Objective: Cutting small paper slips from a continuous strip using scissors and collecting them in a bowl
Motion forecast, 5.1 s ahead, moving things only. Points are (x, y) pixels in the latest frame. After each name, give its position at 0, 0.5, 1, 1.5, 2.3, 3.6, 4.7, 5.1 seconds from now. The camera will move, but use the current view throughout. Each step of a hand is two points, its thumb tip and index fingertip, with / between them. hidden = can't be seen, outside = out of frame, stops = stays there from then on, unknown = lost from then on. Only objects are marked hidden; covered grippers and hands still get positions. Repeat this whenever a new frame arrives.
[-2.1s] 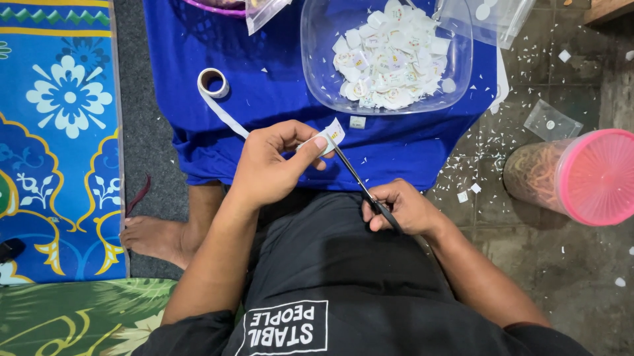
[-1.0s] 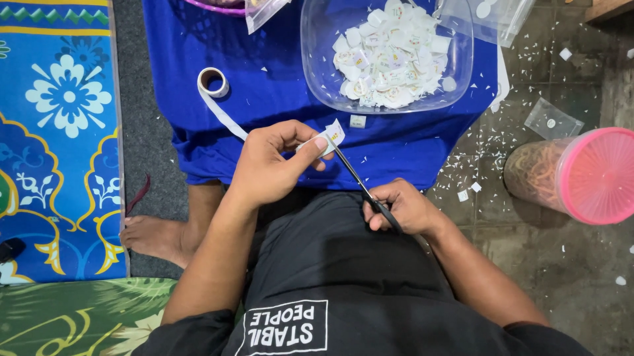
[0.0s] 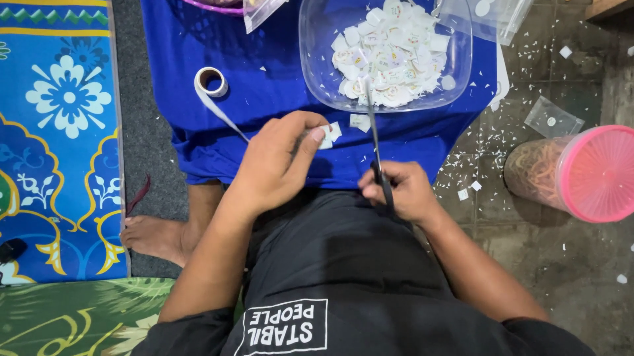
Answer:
black-handled scissors: (377, 158) (363, 138) (390, 129) (391, 148) (372, 145) (376, 189) (370, 190) (370, 191)
long white printed paper strip: (247, 139) (262, 148) (259, 139) (253, 142) (260, 133) (247, 126) (254, 133) (255, 133)
small white paper slip: hidden hidden hidden hidden hidden (326, 107) (337, 129) (333, 119)
left hand: (318, 135)/(326, 129) (328, 172)/(346, 121) (324, 159)/(334, 149) (320, 143)/(330, 126) (334, 177)/(330, 176) (318, 124)/(327, 126) (328, 141)/(336, 146) (330, 142)/(338, 147)
right hand: (362, 194)/(364, 187) (340, 179)/(342, 167) (358, 158)/(358, 165) (353, 165)/(353, 145) (350, 172)/(356, 170) (376, 234)/(377, 215) (373, 232)/(371, 220) (372, 231)/(374, 221)

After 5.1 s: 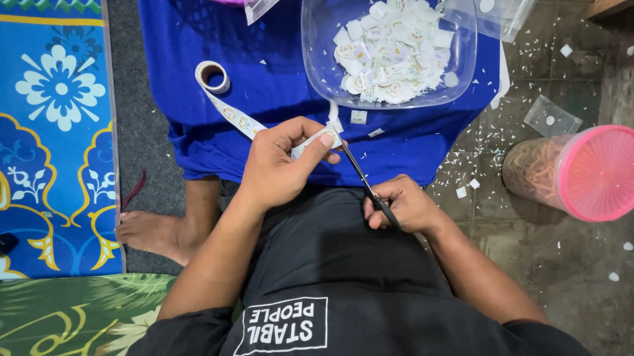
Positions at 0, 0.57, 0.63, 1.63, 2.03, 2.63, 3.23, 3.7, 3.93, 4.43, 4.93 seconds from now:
black-handled scissors: (369, 188) (400, 167) (420, 158) (408, 162) (406, 141) (368, 168) (362, 178) stops
small white paper slip: (334, 115) (334, 119) (338, 122) (362, 163) (365, 141) (409, 156) stops
left hand: (330, 138)/(338, 143) (328, 143)/(334, 148) (328, 147)/(334, 151) (335, 171)/(333, 167) (328, 149)/(327, 146) (303, 134)/(309, 134) (315, 127)/(320, 133) (319, 126)/(324, 133) stops
right hand: (371, 229)/(372, 219) (370, 204)/(376, 191) (371, 187)/(379, 177) (367, 168)/(376, 165) (366, 150)/(377, 150) (359, 211)/(372, 193) (364, 223)/(372, 209) (363, 219)/(369, 210) (365, 219)/(370, 211) (370, 220)/(369, 212) (370, 223)/(368, 213)

